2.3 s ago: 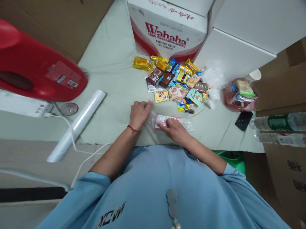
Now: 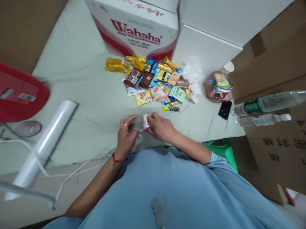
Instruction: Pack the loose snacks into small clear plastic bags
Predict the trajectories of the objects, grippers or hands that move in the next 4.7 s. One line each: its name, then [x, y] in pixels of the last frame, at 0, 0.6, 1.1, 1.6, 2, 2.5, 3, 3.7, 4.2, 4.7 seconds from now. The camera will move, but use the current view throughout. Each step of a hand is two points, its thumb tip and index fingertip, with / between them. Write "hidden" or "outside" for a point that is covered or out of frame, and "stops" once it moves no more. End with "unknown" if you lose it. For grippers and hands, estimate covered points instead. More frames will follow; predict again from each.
pink snack packet: [148, 123] [207, 107] [232, 87] [234, 87] [234, 87] [234, 87] [234, 87] [242, 80] [242, 69] [239, 61]
clear plastic bag: [148, 123] [207, 107] [232, 87] [234, 87] [234, 87] [234, 87] [234, 87] [242, 80] [242, 69] [239, 61]
reddish bowl of snacks: [219, 87] [219, 87] [219, 87] [219, 87] [219, 87] [219, 87] [219, 87] [227, 81] [228, 72] [228, 67]
clear plastic bag: [193, 99] [193, 99] [193, 99] [193, 99] [192, 99] [170, 119] [152, 122] [148, 123] [145, 126] [139, 125]
left hand: [139, 128]/[139, 118] [169, 122]/[165, 116] [147, 129]/[143, 125] [145, 129]/[146, 127] [145, 130]/[146, 129] [172, 123]/[167, 123] [157, 128]/[150, 129] [152, 129]/[145, 130] [149, 132]/[141, 133] [144, 129]/[136, 132]
right hand: [147, 128]/[147, 121] [212, 107]/[211, 101] [236, 85]/[232, 87] [253, 82]/[242, 82] [195, 103]/[194, 101] [175, 125]/[170, 122] [199, 101]/[202, 95] [223, 93]/[223, 92] [221, 78]/[220, 77] [224, 78]/[220, 76]

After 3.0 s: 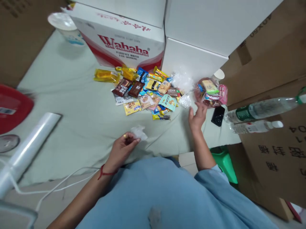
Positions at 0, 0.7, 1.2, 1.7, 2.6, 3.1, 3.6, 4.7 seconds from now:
pink snack packet: [223, 94] [232, 87] [231, 76] [224, 69] [224, 69] hidden hidden hidden
clear plastic bag: [223, 94] [232, 87] [231, 76] [224, 69] [224, 69] hidden hidden hidden
reddish bowl of snacks: [207, 92] [217, 88] [218, 79] [215, 75] [215, 75] hidden hidden hidden
clear plastic bag: [139, 133] [135, 134] [131, 137] [124, 136] [146, 126] [143, 125] [140, 128] [139, 124]
left hand: [143, 139]/[136, 141] [138, 140]/[132, 141] [134, 144]/[127, 144] [128, 141]/[121, 144] [126, 132]/[125, 130] [129, 128]/[129, 129] [131, 127]/[130, 131] [122, 124]/[127, 123]
right hand: [188, 108]/[191, 103] [215, 99]/[215, 98] [213, 85]/[211, 84] [213, 85]/[209, 83] [145, 124]/[150, 123] [157, 117]/[159, 117] [145, 126]/[140, 128] [147, 133]/[146, 134]

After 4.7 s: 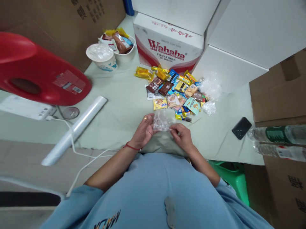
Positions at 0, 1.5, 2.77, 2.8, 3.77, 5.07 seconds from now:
clear plastic bag: [164, 120] [164, 128] [160, 132] [159, 132] [162, 131] [157, 126]
dark brown snack packets: [160, 87] [160, 87] [160, 87] [160, 87] hidden [158, 126]
left hand: [154, 117]/[155, 117] [150, 113]/[154, 115] [145, 132]/[145, 120] [145, 132]/[145, 120] [147, 135]/[150, 124] [139, 124]/[139, 125]
right hand: [170, 129]/[168, 130] [183, 120]/[181, 122] [192, 138]/[189, 141] [195, 139]/[191, 141] unknown

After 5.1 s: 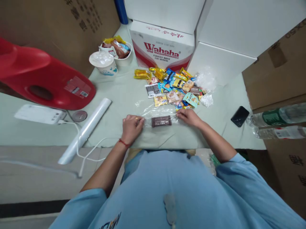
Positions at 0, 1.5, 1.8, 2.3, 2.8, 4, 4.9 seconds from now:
clear plastic bag: [160, 121] [158, 120] [163, 118] [155, 116] [156, 119] [168, 122] [169, 126]
dark brown snack packets: [161, 121] [157, 120] [163, 119] [155, 117] [156, 120] [168, 123] [169, 126]
white paper cup with blue print: [103, 63] [103, 63] [103, 63] [103, 63] [103, 63] [103, 63] [174, 104]
wad of clear plastic bags: [101, 59] [101, 59] [101, 59] [101, 59] [101, 59] [101, 59] [175, 114]
left hand: [143, 120]/[143, 122] [147, 122]/[147, 121] [161, 125]/[166, 120] [159, 128]/[163, 127] [121, 78]/[116, 72] [164, 121]/[168, 119] [165, 122]/[168, 118]
right hand: [178, 115]/[176, 117] [162, 126]/[156, 126] [170, 124]/[164, 122] [160, 114]/[159, 115] [158, 123]/[153, 119] [167, 136]/[163, 134] [180, 114]/[175, 109]

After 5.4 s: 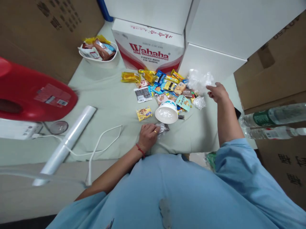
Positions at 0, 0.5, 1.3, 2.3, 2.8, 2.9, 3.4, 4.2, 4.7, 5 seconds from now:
clear plastic bag: [163, 128] [162, 129] [164, 128] [165, 128] [158, 120] [159, 119] [155, 128] [165, 110] [181, 117] [184, 119]
dark brown snack packets: [163, 128] [162, 129] [164, 128] [165, 128] [158, 120] [159, 119] [155, 128] [165, 110] [181, 117] [184, 119]
white paper cup with blue print: [167, 113] [169, 111] [165, 111] [194, 124] [186, 127] [186, 127] [231, 101] [231, 81] stops
white square bowl: [100, 55] [100, 55] [100, 55] [100, 55] [100, 55] [100, 55] [100, 55] [100, 55] [99, 50] [104, 63]
bunch of brown, yellow and red snack packets: [98, 49] [98, 49] [98, 49] [98, 49] [98, 49] [98, 49] [98, 49] [98, 49] [98, 47] [101, 59]
left hand: [156, 130]/[159, 130] [158, 133]/[162, 130] [159, 138]/[163, 129] [159, 135]/[163, 132] [156, 124]/[156, 119] [157, 122]/[156, 117] [153, 129]/[148, 126] [160, 114]/[161, 111] [114, 62]/[110, 59] [114, 77]/[112, 76]
right hand: [210, 82]/[214, 80] [167, 118]/[163, 116] [179, 119]/[171, 118] [197, 137]/[192, 134] [189, 140]/[182, 137] [189, 140]/[182, 137] [231, 105]/[229, 104] [162, 115]/[160, 111] [179, 121]/[179, 119] [183, 123]/[182, 122]

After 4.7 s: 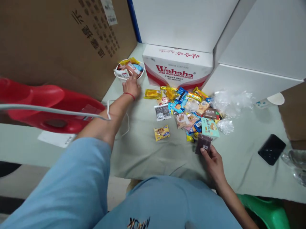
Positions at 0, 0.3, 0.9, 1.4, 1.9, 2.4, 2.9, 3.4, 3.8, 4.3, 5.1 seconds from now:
clear plastic bag: [203, 144] [207, 147] [212, 156] [290, 176] [204, 158] [218, 160] [235, 140] [252, 120] stops
dark brown snack packets: [203, 144] [207, 147] [212, 156] [290, 176] [204, 158] [218, 160] [235, 140] [252, 120] stops
white square bowl: [130, 72] [132, 83] [178, 101] [212, 164] [211, 167] [222, 165] [239, 144] [256, 123] stops
bunch of brown, yellow and red snack packets: [129, 68] [130, 78] [154, 94] [175, 109] stops
crumpled clear plastic bag: [226, 126] [226, 126] [226, 126] [226, 126] [226, 126] [226, 126] [226, 126] [235, 133] [198, 150] [181, 148] [189, 153]
left hand: [140, 80]/[137, 77] [138, 94]/[137, 93] [162, 105]/[159, 112] [195, 172]/[195, 174] [194, 179]/[201, 176] [170, 162]/[174, 159] [165, 163]/[167, 160] [173, 161]/[175, 157] [196, 158]/[194, 145] [182, 151]/[175, 150] [183, 166]/[178, 149]
right hand: [201, 148]/[200, 143] [205, 151]/[203, 147] [208, 157]/[209, 151] [278, 176]/[278, 165] [206, 158]/[205, 151] [240, 168]/[235, 164] unknown

